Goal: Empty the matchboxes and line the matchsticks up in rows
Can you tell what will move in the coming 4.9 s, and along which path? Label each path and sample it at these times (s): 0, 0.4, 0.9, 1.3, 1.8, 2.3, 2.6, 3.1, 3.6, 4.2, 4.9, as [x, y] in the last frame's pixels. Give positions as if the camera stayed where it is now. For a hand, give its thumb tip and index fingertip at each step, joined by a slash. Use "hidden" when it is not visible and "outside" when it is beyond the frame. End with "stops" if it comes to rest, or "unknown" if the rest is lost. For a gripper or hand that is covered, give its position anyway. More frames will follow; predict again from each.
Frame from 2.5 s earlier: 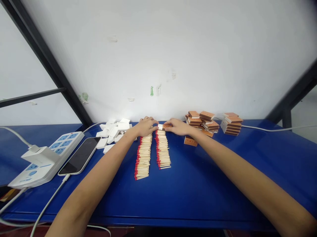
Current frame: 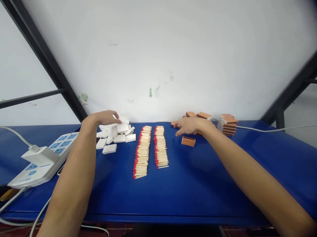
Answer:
orange matchbox sleeve: [188, 141] [187, 141] [163, 118] [159, 113] [158, 114] [161, 115] [164, 112] [172, 114] [174, 140] [170, 147] [166, 148]
white matchbox tray: hidden hidden hidden hidden hidden hidden hidden [169, 111] [167, 138] [168, 139] [159, 146]
left hand: [122, 123]/[118, 120] [125, 118]/[123, 115] [153, 121]/[154, 119] [160, 117]/[162, 117] [154, 114]/[159, 110] [155, 115]/[162, 108] [157, 115]/[160, 112] [159, 118]/[158, 121] [152, 136]/[154, 135] [153, 144]/[154, 144] [154, 150]/[156, 142]
right hand: [176, 135]/[175, 129] [186, 142]/[180, 137] [164, 116]/[166, 115] [162, 115]/[161, 109] [156, 122]/[155, 112] [160, 121]/[156, 110] [162, 117]/[164, 107] [167, 117]/[167, 116] [171, 145]/[166, 130] [171, 143]/[170, 138] [168, 150]/[163, 142]

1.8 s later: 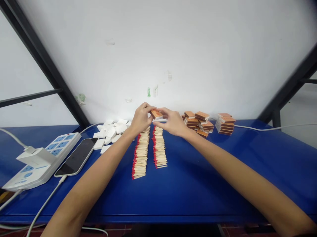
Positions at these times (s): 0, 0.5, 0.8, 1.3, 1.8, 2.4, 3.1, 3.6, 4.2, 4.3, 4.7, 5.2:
orange matchbox sleeve: [157, 114] [159, 115] [162, 112] [171, 114] [172, 140] [169, 147] [165, 148] [164, 149] [177, 149] [182, 144] [193, 140] [193, 140]
white matchbox tray: hidden hidden hidden [168, 111] [166, 138] [166, 139] [157, 146] [156, 147] [159, 148] [160, 148] [160, 146] [159, 141]
left hand: [153, 114]/[158, 110] [153, 115]/[160, 107] [155, 115]/[159, 112] [157, 118]/[157, 121] [151, 136]/[152, 135] [152, 144]/[153, 144] [153, 150]/[154, 142] [155, 152]/[156, 144] [154, 152]/[154, 145] [154, 152]/[154, 145] [155, 150]/[155, 144] [153, 144]/[153, 139]
right hand: [155, 122]/[154, 112] [158, 121]/[155, 110] [161, 117]/[162, 106] [166, 117]/[166, 115] [170, 144]/[165, 130] [169, 143]/[169, 137] [166, 150]/[162, 142] [164, 152]/[159, 144] [177, 150]/[171, 145] [182, 146]/[177, 143] [193, 129]/[189, 130] [229, 117]/[234, 113]

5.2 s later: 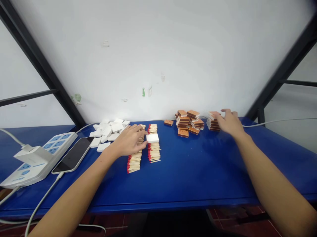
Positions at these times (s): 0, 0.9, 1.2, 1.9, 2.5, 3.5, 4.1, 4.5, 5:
stack of orange matchboxes: [214, 122] [209, 126] [208, 138] [197, 140] [188, 142] [193, 148] stops
left hand: [146, 141]/[147, 136] [115, 123]/[111, 123] [117, 122]/[114, 120] [136, 127]/[137, 127] [139, 129]/[139, 131] [140, 130]/[141, 133] stops
right hand: [217, 114]/[222, 111] [206, 132]/[210, 123] [214, 145]/[202, 134] unknown

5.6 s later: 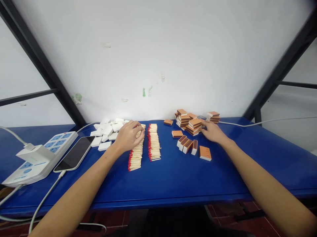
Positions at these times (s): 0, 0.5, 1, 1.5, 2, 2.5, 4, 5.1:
orange matchbox sleeve: [181, 141] [181, 141] [181, 141] [181, 141] [182, 141] [179, 136] [157, 142] [158, 147]
left hand: [143, 130]/[143, 133] [143, 131]/[144, 134] [144, 131]/[144, 135] [144, 132]/[144, 135] [145, 133]/[145, 136] [146, 133]/[145, 136] [153, 133]/[148, 142] [151, 152]/[150, 146]
right hand: [200, 128]/[195, 123] [195, 129]/[194, 118] [188, 130]/[181, 133] [185, 132]/[180, 129] [181, 144]/[180, 142] [181, 141]/[174, 135] [159, 139]/[161, 145] [161, 153]/[156, 144]

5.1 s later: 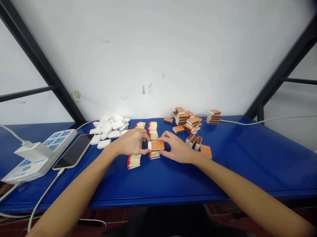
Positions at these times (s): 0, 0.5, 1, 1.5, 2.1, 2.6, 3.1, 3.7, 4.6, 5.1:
orange matchbox sleeve: [158, 145] [161, 145] [165, 144] [179, 124] [191, 116] stops
white matchbox tray: [150, 145] [151, 146] [153, 145] [153, 144] [152, 142] [131, 123] hidden hidden hidden hidden
red-tipped matchstick: hidden hidden hidden hidden hidden [160, 174] [160, 174] [160, 174] [155, 158] hidden
left hand: [150, 151]/[149, 144] [150, 151]/[149, 145] [149, 151]/[147, 145] [149, 150]/[147, 144] [147, 146]/[146, 142] [131, 127]/[126, 125] [118, 124]/[110, 124] [118, 125]/[110, 125] [127, 152]/[123, 154] [131, 123]/[120, 126]
right hand: [160, 151]/[155, 142] [165, 151]/[160, 144] [169, 149]/[165, 143] [178, 128]/[179, 122] [193, 115]/[194, 116] [164, 149]/[163, 147] [166, 148]/[164, 149] [166, 148]/[162, 147] [156, 160]/[156, 162] [186, 141]/[189, 135]

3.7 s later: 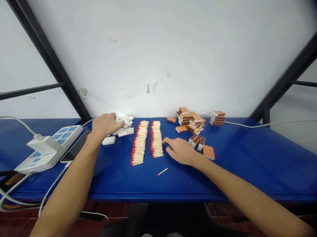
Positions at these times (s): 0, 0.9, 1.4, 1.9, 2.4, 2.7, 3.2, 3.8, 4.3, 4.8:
red-tipped matchstick: [162, 172] [158, 156] hidden hidden hidden hidden hidden hidden hidden hidden
orange matchbox sleeve: [193, 140] [193, 140] [193, 139] [178, 126] [162, 137] [164, 139] [160, 139] [155, 131] [143, 133] [145, 133]
white matchbox tray: hidden hidden hidden hidden hidden hidden [151, 138] [147, 129] [137, 133] [137, 134]
left hand: [123, 122]/[115, 122] [132, 148]/[128, 150] [136, 120]/[125, 123] [135, 127]/[127, 135] [148, 143]/[152, 134] [158, 149]/[162, 141] [156, 150]/[156, 132] [135, 130]/[137, 123] [136, 137]/[138, 131] [134, 137]/[136, 133]
right hand: [169, 147]/[164, 146] [159, 158]/[159, 160] [189, 141]/[192, 135] [176, 132]/[176, 122] [158, 145]/[160, 130] [156, 148]/[161, 133] [158, 147]/[156, 135] [153, 136]/[152, 130] [141, 138]/[145, 135] [145, 138]/[147, 135]

